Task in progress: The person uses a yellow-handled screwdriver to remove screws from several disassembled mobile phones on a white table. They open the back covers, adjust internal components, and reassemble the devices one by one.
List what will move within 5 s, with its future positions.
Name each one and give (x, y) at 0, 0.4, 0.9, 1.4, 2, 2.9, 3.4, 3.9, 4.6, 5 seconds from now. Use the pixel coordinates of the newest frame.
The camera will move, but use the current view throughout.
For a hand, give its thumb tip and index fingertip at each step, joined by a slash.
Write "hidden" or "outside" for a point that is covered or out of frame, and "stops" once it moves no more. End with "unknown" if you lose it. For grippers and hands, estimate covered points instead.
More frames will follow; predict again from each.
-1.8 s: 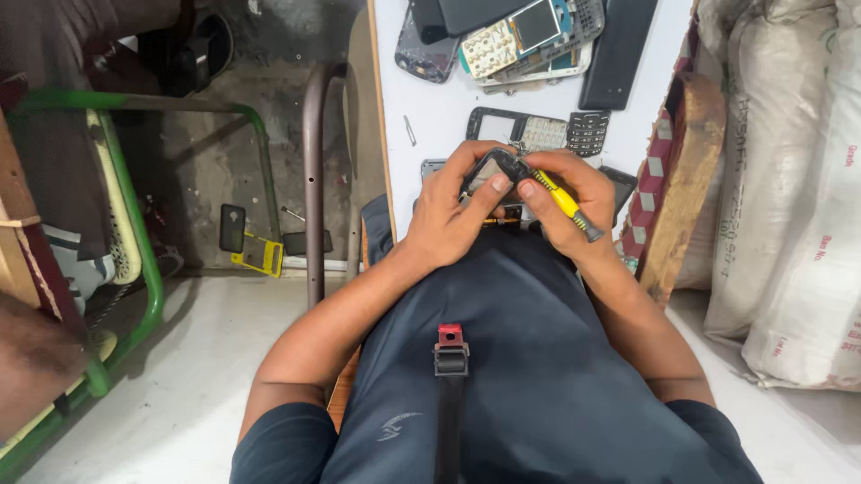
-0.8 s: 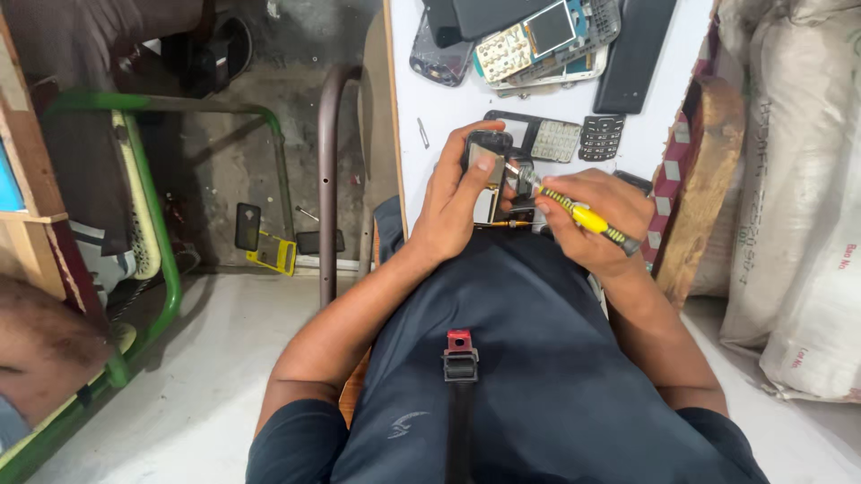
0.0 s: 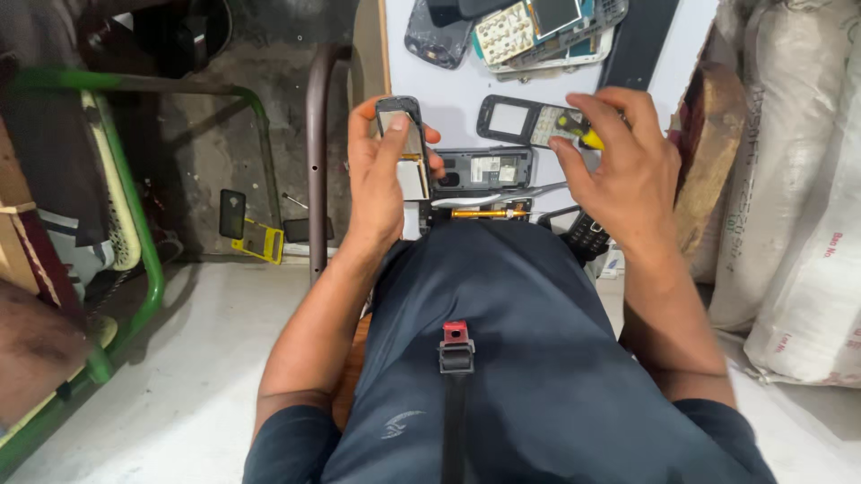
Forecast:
yellow-handled screwdriver: (587, 134) (637, 124) (556, 182) (598, 146) (619, 147) (569, 145) (583, 148) (527, 153) (596, 160) (607, 168)
black phone body with screen: (404, 148) (450, 152) (478, 144) (509, 188) (526, 159) (508, 123) (496, 126) (509, 130) (522, 168) (539, 170)
black phone front cover with keypad: (531, 122) (569, 110) (512, 158) (551, 127) (593, 119) (540, 117) (547, 119) (506, 131) (524, 170) (545, 171)
left hand: (404, 127)/(401, 110) (453, 170)/(448, 112) (487, 191)/(491, 120) (523, 235)/(514, 152) (521, 190)/(512, 135) (492, 148)/(475, 89) (496, 153)/(476, 101) (488, 158)/(479, 96) (523, 181)/(518, 129) (536, 188)/(532, 153)
right hand: (558, 148)/(576, 114) (590, 119)/(615, 111) (570, 164)/(566, 161) (575, 144)/(589, 141) (598, 140)/(611, 133) (516, 159)/(557, 126) (519, 165)/(571, 117) (505, 168)/(529, 128) (543, 159)/(559, 136) (561, 177)/(570, 147)

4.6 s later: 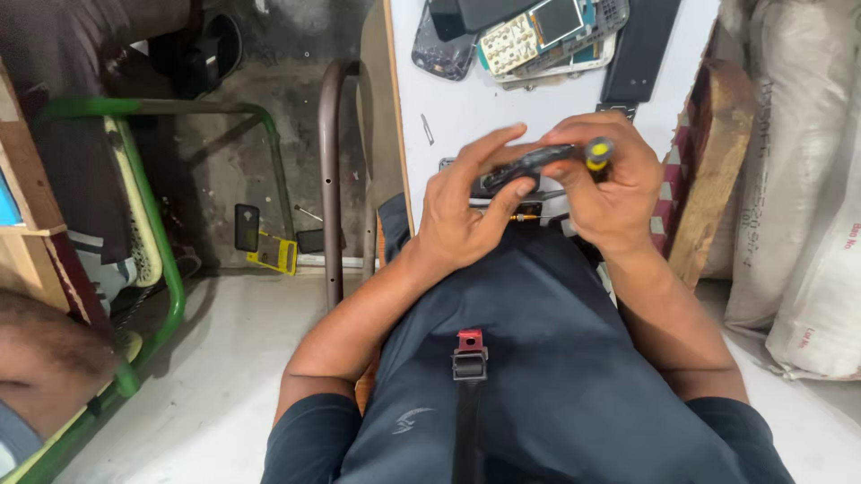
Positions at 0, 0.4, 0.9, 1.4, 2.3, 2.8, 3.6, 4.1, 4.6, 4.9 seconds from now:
yellow-handled screwdriver: (597, 157) (609, 165) (622, 187) (615, 166) (576, 168) (580, 141) (680, 134) (570, 122) (623, 126) (629, 135)
black phone body with screen: (525, 168) (542, 169) (551, 180) (537, 170) (515, 166) (527, 138) (494, 154) (486, 140) (510, 124) (510, 124)
black phone front cover with keypad: (525, 171) (542, 172) (549, 183) (536, 171) (514, 163) (526, 137) hidden hidden hidden hidden
left hand: (526, 181)/(519, 131) (539, 188)/(534, 154) (538, 200)/(536, 162) (510, 193)/(506, 161) (505, 175)/(515, 143) (487, 140)/(488, 132) (488, 160)/(476, 118) (470, 164)/(451, 115) (502, 154)/(480, 107) (504, 145)/(505, 119)
right hand: (545, 159)/(560, 136) (563, 175)/(572, 146) (571, 185)/(573, 160) (574, 166)/(568, 149) (563, 165)/(544, 131) (542, 150)/(546, 123) (695, 141)/(688, 125) (566, 132)/(591, 117) (640, 136)/(650, 120) (654, 145)/(654, 126)

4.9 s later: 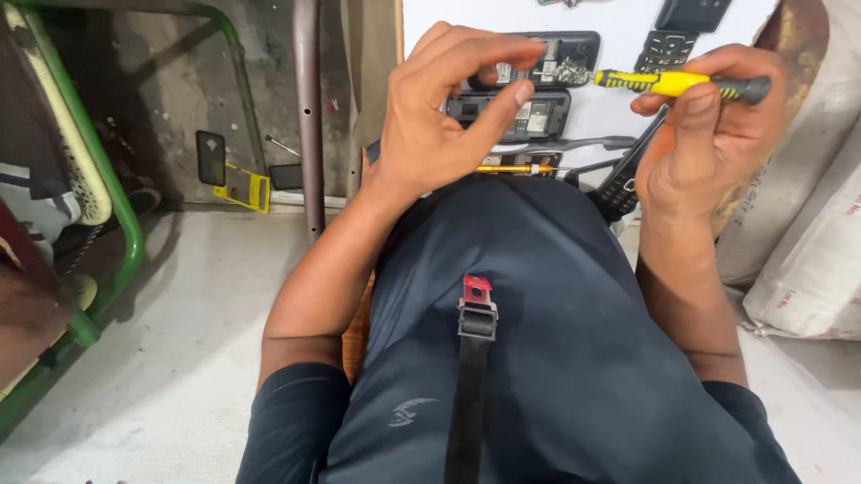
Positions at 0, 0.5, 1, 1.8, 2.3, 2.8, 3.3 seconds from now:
yellow-handled screwdriver: (673, 83) (669, 104) (635, 162) (645, 161) (672, 147) (743, 86) (694, 45)
left hand: (522, 85)/(529, 50) (510, 83)/(524, 64) (487, 66)/(518, 49) (504, 72)/(532, 64) (513, 83)/(546, 58) (525, 88)/(516, 28) (523, 91)/(523, 29)
right hand: (707, 97)/(702, 74) (694, 125)/(706, 90) (624, 194)/(670, 161) (613, 164)/(688, 150) (632, 142)/(736, 138) (710, 73)/outside (662, 58)/(771, 54)

